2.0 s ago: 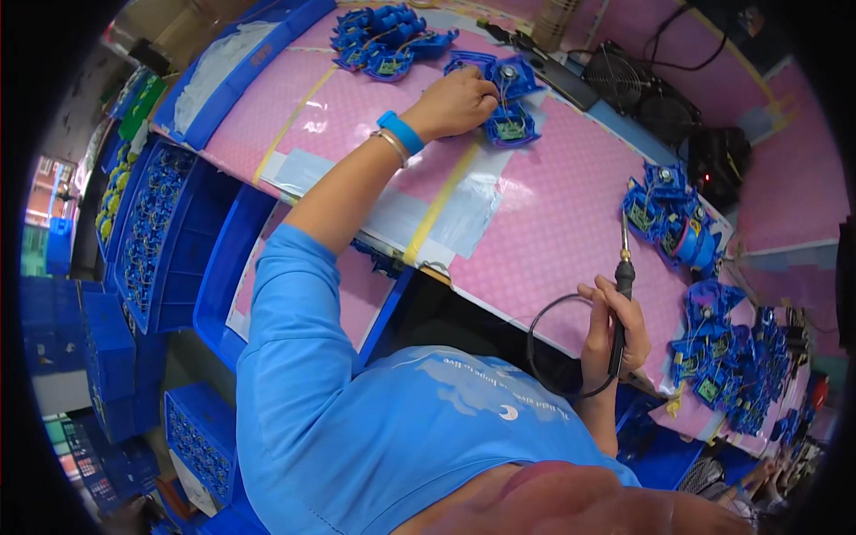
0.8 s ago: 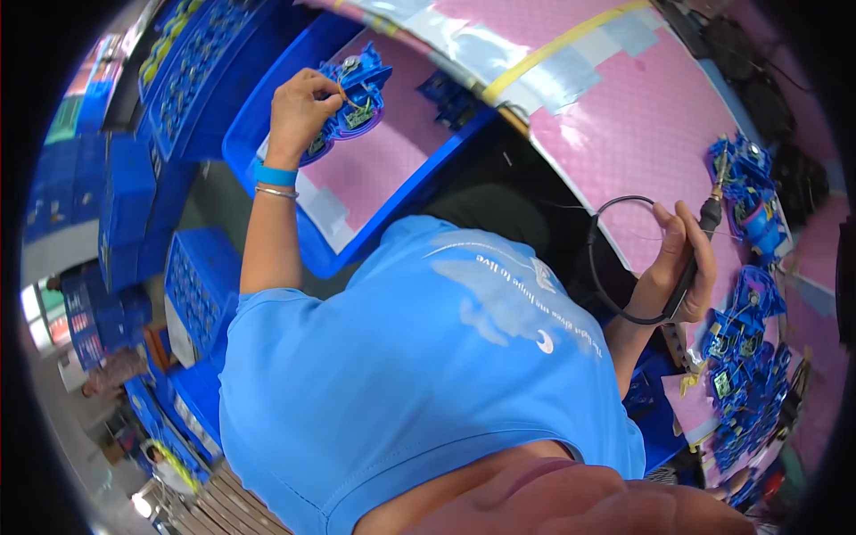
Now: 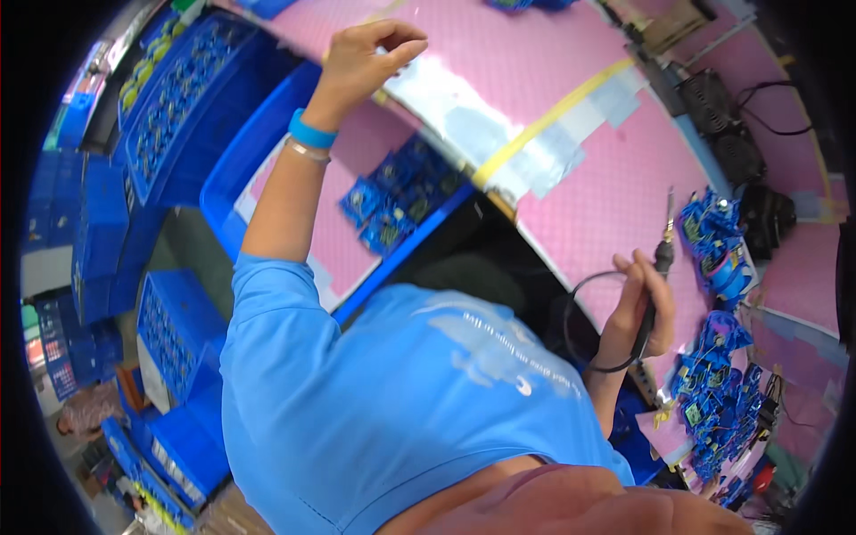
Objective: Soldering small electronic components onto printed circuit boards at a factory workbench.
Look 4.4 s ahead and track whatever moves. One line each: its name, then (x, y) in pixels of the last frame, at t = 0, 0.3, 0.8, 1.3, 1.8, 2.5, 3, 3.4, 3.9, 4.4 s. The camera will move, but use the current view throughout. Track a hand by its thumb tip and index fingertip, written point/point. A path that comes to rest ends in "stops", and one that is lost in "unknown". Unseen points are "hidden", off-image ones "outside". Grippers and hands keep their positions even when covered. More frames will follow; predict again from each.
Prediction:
soldering iron: (662, 265) (665, 257) (656, 247) (656, 274) (659, 288) (658, 265) (647, 246) (658, 228) (676, 235) (671, 225)
blue toy shells with circuit boards: hidden outside (557, 48) (559, 68) (549, 67) (312, 250) (335, 261) stops
thin solder wire: hidden hidden hidden (544, 274) (546, 286) (524, 278) (521, 268) hidden hidden hidden
left hand: (423, 45)/(423, 40) outside (549, 50)/(561, 40) (549, 61)/(553, 46) (531, 59)/(537, 51) (311, 239)/(310, 233) (379, 195)/(369, 164) outside outside outside
right hand: (635, 274)/(646, 264) (639, 264)/(647, 255) (632, 254)/(641, 242) (631, 277)/(640, 268) (630, 292)/(641, 285) (630, 275)/(642, 264) (622, 260)/(637, 249) (633, 239)/(641, 227) (651, 238)/(659, 231) (649, 231)/(657, 221)

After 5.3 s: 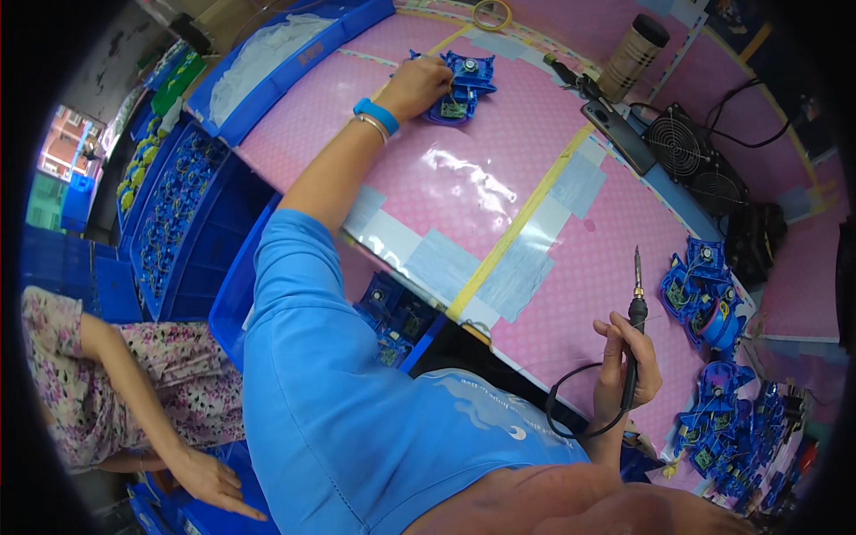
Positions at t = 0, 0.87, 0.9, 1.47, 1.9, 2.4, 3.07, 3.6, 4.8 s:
soldering iron: (637, 318) (624, 368) (622, 370) (599, 371) (593, 374) (548, 345) (733, 329) (703, 300) (618, 379)
blue toy shells with circuit boards: (452, 87) (326, 248) (330, 243) (369, 225) (367, 217) hidden hidden hidden hidden
blue toy shell with speaker and circuit board: (681, 290) (681, 290) (681, 290) (681, 290) (681, 290) (681, 290) (681, 290) (658, 276) (571, 237)
blue toy shell with pink-striped cap: (718, 321) (718, 321) (718, 321) (718, 321) (718, 321) (718, 321) (714, 321) (685, 315) (646, 295)
left hand: (446, 86)/(446, 81) (322, 243)/(319, 244) (326, 236)/(324, 238) (392, 220)/(380, 197) (413, 214)/(398, 185) (424, 309)/(421, 288) (672, 221)/(663, 234) (654, 240)/(651, 243) (570, 381)/(596, 359)
right hand: (615, 331)/(619, 320) (595, 379)/(603, 370) (594, 381)/(602, 372) (575, 382)/(580, 375) (572, 386)/(575, 379) (533, 367)/(526, 367) (717, 320)/(738, 312) (682, 299)/(706, 278) (569, 395)/(594, 394)

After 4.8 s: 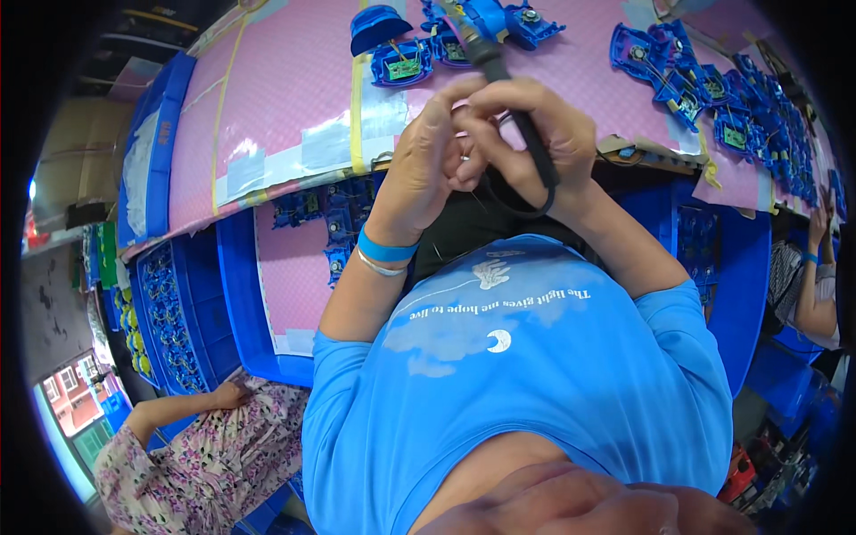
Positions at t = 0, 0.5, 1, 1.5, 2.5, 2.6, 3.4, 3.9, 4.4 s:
soldering iron: (492, 70) (489, 24) (419, 60) (323, 79) (313, 81) (313, 79) (307, 79) (305, 79) (279, 100)
bunch of wired blue toy shells: (655, 67) (655, 67) (655, 67) (638, 56) (537, 37) stops
bunch of wired blue toy shells: (707, 72) (707, 72) (707, 72) (707, 72) (716, 110) (703, 102) (628, 41) stops
bunch of wired blue toy shells: hidden hidden hidden (807, 159) (807, 159) (807, 159) (807, 159) (770, 149) (754, 139)
left hand: (440, 103)/(482, 89) (139, 220)/(132, 176) (428, 98)/(434, 83) (328, 86)/(336, 82) (317, 92)/(324, 85) (318, 91)/(325, 86) (312, 97)/(317, 88) (336, 137)/(308, 100) (288, 121)/(297, 114)
right hand: (478, 127)/(480, 95) (493, 126)/(480, 67) (578, 90)/(563, 32) (619, 30)/(648, 29) (733, 99)/(758, 115) (724, 92)/(748, 103) (672, 29)/(687, 18) (779, 145)/(793, 157) (761, 145)/(768, 149)

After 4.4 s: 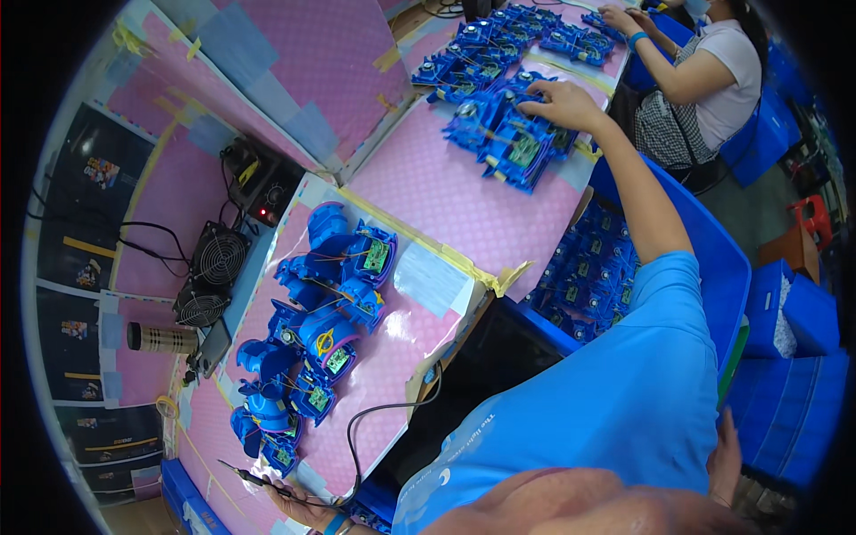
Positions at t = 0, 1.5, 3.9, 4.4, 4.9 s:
bunch of wired blue toy shells: (506, 131) (401, 223) stops
left hand: (271, 487)/(272, 476) (290, 504)/(286, 489) (273, 471)/(271, 460) (276, 476)/(275, 464) (277, 486)/(275, 472)
right hand: (521, 109)/(530, 94) (456, 70)/(465, 40) unknown

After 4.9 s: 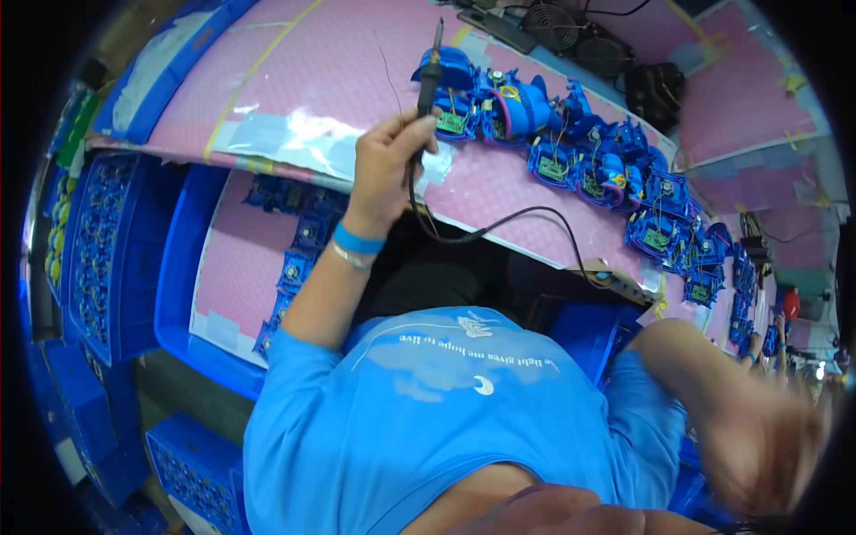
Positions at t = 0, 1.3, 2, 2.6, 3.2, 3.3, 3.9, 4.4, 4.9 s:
soldering iron: (428, 87) (509, 100) (502, 88) (524, 161) (621, 156) (689, 170) (616, 206) (485, 155) (507, 160)
blue toy shell with speaker and circuit board: (447, 96) (443, 105) (407, 94) (444, 163) stops
thin solder wire: (389, 78) hidden hidden hidden hidden hidden hidden (428, 159) hidden
left hand: (434, 123)/(443, 118) (408, 83)/(424, 70) (381, 127)/(397, 98) (430, 201)/(445, 178) (440, 202)/(444, 188) (486, 249)/(501, 222) (445, 228)/(450, 219) (420, 170)/(420, 159) (415, 174)/(419, 161)
right hand: (737, 447)/(774, 429) (479, 149)/(500, 112) (485, 131)/(495, 106) (492, 232)/(517, 194) (600, 233)/(620, 198) (695, 250)/(692, 210) (583, 258)/(592, 236) (444, 239)/(468, 186) (469, 234)/(488, 189)

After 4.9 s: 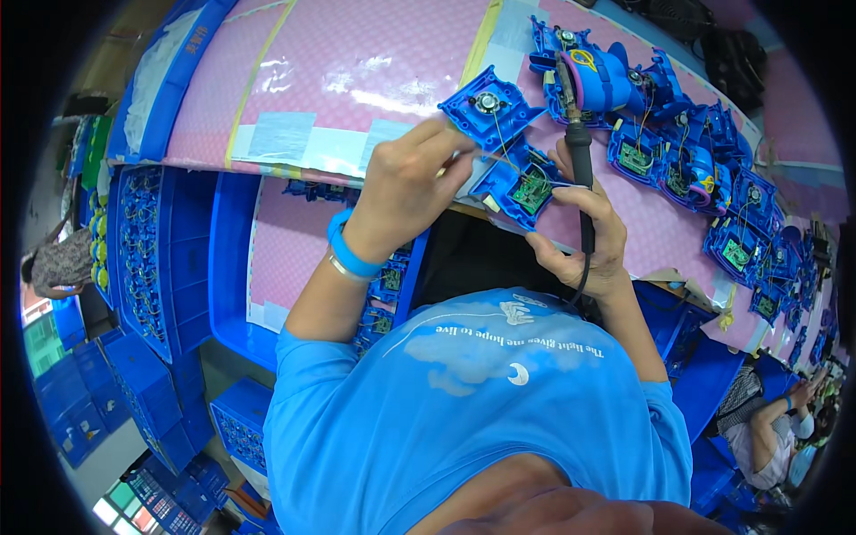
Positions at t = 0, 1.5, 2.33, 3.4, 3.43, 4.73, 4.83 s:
soldering iron: (579, 147) (559, 163) (541, 166) (534, 155) stops
left hand: (467, 162)/(470, 148) (449, 140)/(444, 135) (452, 144)/(449, 140) (443, 134)/(439, 132) (442, 134)/(438, 132) (444, 169)/(451, 152) (446, 163)/(452, 146)
right hand: (532, 234)/(556, 189) (577, 219)/(568, 190) (561, 214)/(551, 196) (564, 199)/(556, 169) (560, 196)/(551, 167) stops

